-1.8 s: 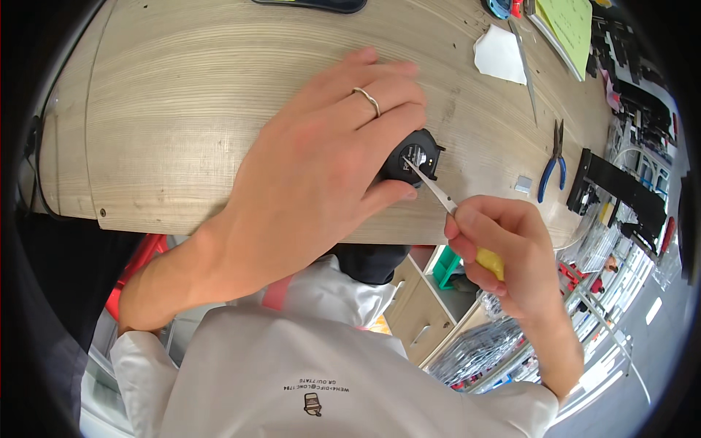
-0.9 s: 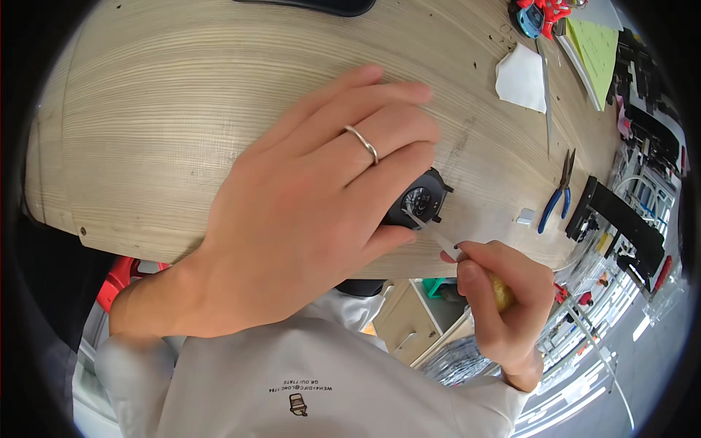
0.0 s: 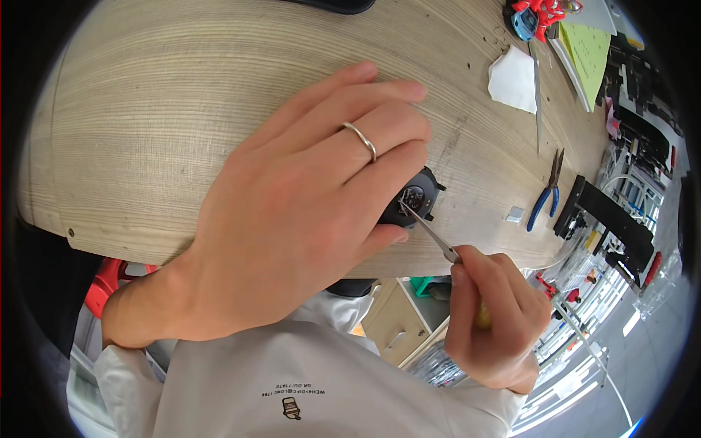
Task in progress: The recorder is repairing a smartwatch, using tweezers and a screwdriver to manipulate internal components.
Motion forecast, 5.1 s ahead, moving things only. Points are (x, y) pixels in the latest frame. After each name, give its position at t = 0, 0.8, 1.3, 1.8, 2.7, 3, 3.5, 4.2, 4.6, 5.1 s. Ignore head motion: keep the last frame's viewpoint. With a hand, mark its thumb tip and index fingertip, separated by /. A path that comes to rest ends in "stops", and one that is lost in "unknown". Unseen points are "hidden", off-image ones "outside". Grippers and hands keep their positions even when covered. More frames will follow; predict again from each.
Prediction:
yellow-handled blade tool: (462, 268) (455, 258) (464, 256) (464, 256) (459, 242) (479, 268) (465, 264) (438, 265) (468, 265) (466, 266)
left hand: (390, 237)/(407, 170) (385, 233)/(408, 172) (383, 230)/(409, 169) (393, 236)/(413, 170) (386, 221)/(421, 161) (382, 220)/(419, 159) (385, 219)/(417, 160) (382, 219)/(414, 164) stops
right hand: (461, 271)/(461, 253) (448, 257)/(432, 255) (458, 256)/(458, 235) (495, 259)/(482, 235) (487, 274)/(480, 255) (472, 247)/(463, 262) (458, 248)/(441, 273) (434, 250)/(414, 271) (466, 260)/(444, 260) (458, 258)/(442, 251)

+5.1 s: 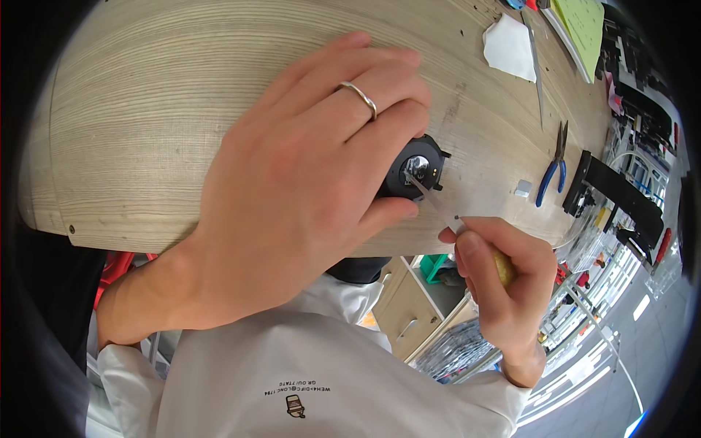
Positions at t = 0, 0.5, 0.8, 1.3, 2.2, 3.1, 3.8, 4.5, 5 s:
black smartwatch body: (415, 169) (417, 166) (413, 161) (417, 160) (411, 156) (402, 223) (391, 223) (364, 174) (367, 188)
yellow-handled blade tool: (474, 241) (454, 243) (501, 247) (486, 245) (442, 258) (396, 288) (515, 208) (542, 116) (542, 116)
blue-handled needle-nose pliers: (556, 163) (556, 163) (556, 163) (556, 163) (556, 163) (556, 163) (556, 163) (522, 245) (415, 236)
left hand: (382, 199)/(410, 137) (388, 196)/(408, 137) (385, 188)/(409, 130) (393, 186)/(417, 126) (375, 182)/(404, 126) (357, 252)/(393, 203) (356, 258)/(418, 187) (360, 225)/(387, 135) (352, 216)/(378, 138)
right hand: (465, 233)/(449, 227) (489, 267)/(499, 249) (486, 225)/(487, 261) (479, 225)/(477, 231) (441, 224)/(417, 246) (387, 274)/(369, 274) (477, 203)/(518, 166) (512, 233)/(515, 211) (401, 233)/(423, 220)

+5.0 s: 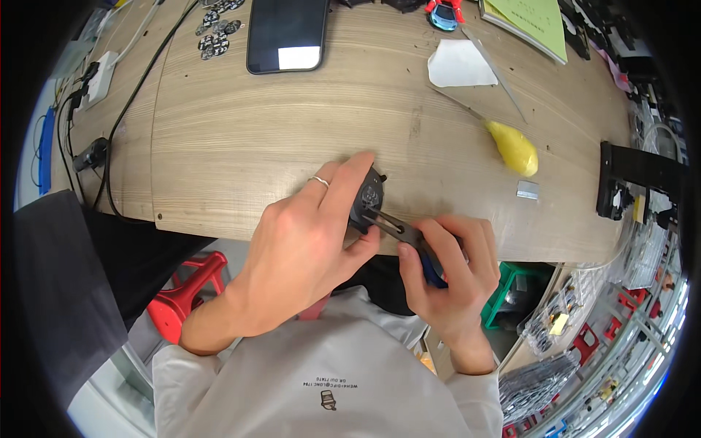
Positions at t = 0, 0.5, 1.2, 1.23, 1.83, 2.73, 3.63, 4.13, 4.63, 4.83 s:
black smartwatch body: (368, 199) (366, 203) (366, 202) (366, 202) (361, 208) (369, 230) (373, 187) (373, 187) (377, 191) (379, 191)
yellow-handled blade tool: (499, 136) (499, 136) (499, 136) (499, 136) (499, 136) (499, 136) (499, 136) (501, 101) (444, 238) (443, 250)
blue-handled needle-nose pliers: (417, 241) (417, 243) (410, 247) (410, 247) (413, 239) (397, 253) (521, 218) (545, 187) (564, 158) (564, 158)
left hand: (364, 226)/(367, 161) (349, 225)/(371, 161) (352, 229)/(364, 163) (353, 230)/(363, 163) (346, 230)/(361, 164) (362, 269)/(382, 198) (341, 184)/(337, 169) (307, 156)/(309, 112) (361, 222)/(394, 134) (361, 225)/(396, 131)
right hand: (410, 243)/(422, 226) (412, 245)/(421, 228) (406, 251)/(414, 234) (406, 251)/(415, 234) (408, 240)/(420, 225) (381, 255)/(381, 231) (496, 219)/(506, 186) (524, 123)/(512, 92) (473, 257)/(448, 232) (467, 263)/(438, 241)

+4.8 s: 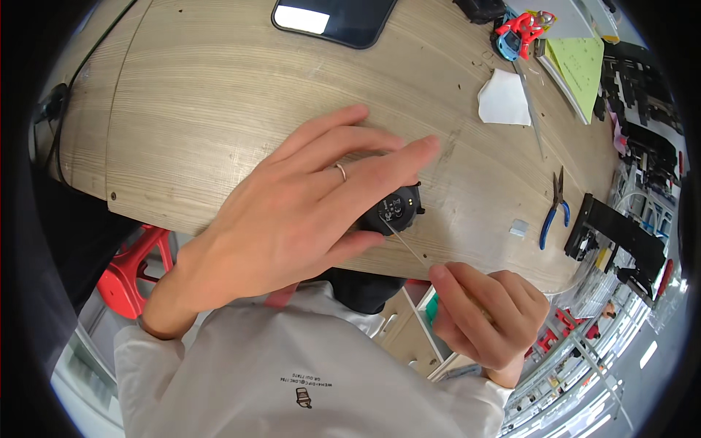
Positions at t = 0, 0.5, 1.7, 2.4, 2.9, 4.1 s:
black smartwatch body: (392, 208) (393, 208) (392, 205) (403, 219) (399, 216) (407, 208)
yellow-handled blade tool: (441, 277) (442, 275) (399, 268) (405, 266) (396, 276) (397, 284)
left hand: (357, 236)/(435, 152) (358, 239)/(427, 158) (361, 231)/(410, 158) (359, 226)/(438, 211) (369, 240)/(421, 199) (377, 243)/(403, 185)
right hand: (458, 290)/(442, 270) (460, 290)/(442, 268) (416, 290)/(412, 266) (418, 287)/(417, 260) (408, 288)/(408, 264) (407, 291)/(407, 262)

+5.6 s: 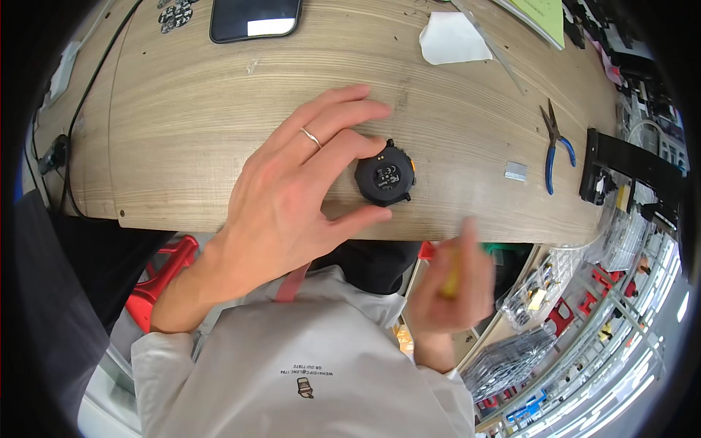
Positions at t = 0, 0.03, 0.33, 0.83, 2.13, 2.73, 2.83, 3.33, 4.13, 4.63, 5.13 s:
black smartwatch body: (386, 175) (386, 175) (393, 167) (378, 163) (342, 199) (338, 197) (340, 198) (348, 199) (311, 301) (286, 293) (320, 294)
yellow-handled blade tool: (455, 268) (481, 255) (527, 151) (544, 159) (538, 137) stops
blue-handled needle-nose pliers: (555, 142) (555, 142) (555, 142) (559, 138) (415, 233) (403, 238) (405, 238) (413, 242) (331, 329) (349, 336) (381, 316)
small black printed cover fragment: hidden hidden hidden hidden hidden hidden hidden hidden hidden (333, 310) (364, 293)
left hand: (371, 210)/(379, 154) (368, 208)/(377, 153) (359, 194)/(390, 139) (346, 190)/(391, 128) (357, 259)/(380, 159) (357, 238)/(368, 161) (356, 239)/(366, 161) (360, 242)/(376, 166) (307, 286)/(312, 308) (278, 267)/(297, 283) (317, 253)/(345, 292)
right hand: (447, 239)/(468, 208) (467, 234)/(492, 203) (540, 154)/(558, 127) (556, 157)/(565, 137) (409, 246)/(429, 210) (393, 247)/(421, 225) (394, 247)/(422, 225) (405, 248)/(428, 232) (322, 333)/(334, 336) (347, 342)/(354, 352) (375, 326)/(373, 335)

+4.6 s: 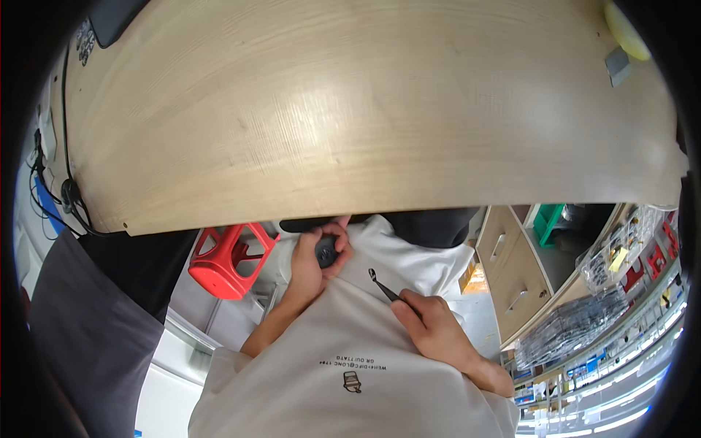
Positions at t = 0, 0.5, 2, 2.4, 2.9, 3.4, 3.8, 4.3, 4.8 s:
black smartwatch body: (326, 251) (334, 271) (172, 191) (209, 183) (212, 191) (232, 193) (236, 203) (253, 203) (259, 179)
blue-handled needle-nose pliers: (398, 300) (426, 287) (434, 194) (384, 188) (382, 196) (382, 196) (388, 201) (382, 193) (360, 162)
small black printed cover fragment: (372, 274) (393, 268) (260, 38) stops
left hand: (315, 223)/(339, 237) (315, 224)/(374, 261) (84, 67)/(260, 180) (149, 27)/(289, 210) (148, 43)/(295, 216) (183, 41)/(302, 219) (198, 54)/(309, 228) (247, 78)/(333, 222) (260, 83)/(326, 191)
right hand: (394, 307)/(403, 317) (416, 302)/(417, 308) (428, 209)/(451, 166) (392, 203)/(401, 151) (393, 208)/(404, 171) (385, 207)/(414, 170) (384, 212)/(422, 178) (369, 222)/(405, 184) (355, 192)/(398, 135)

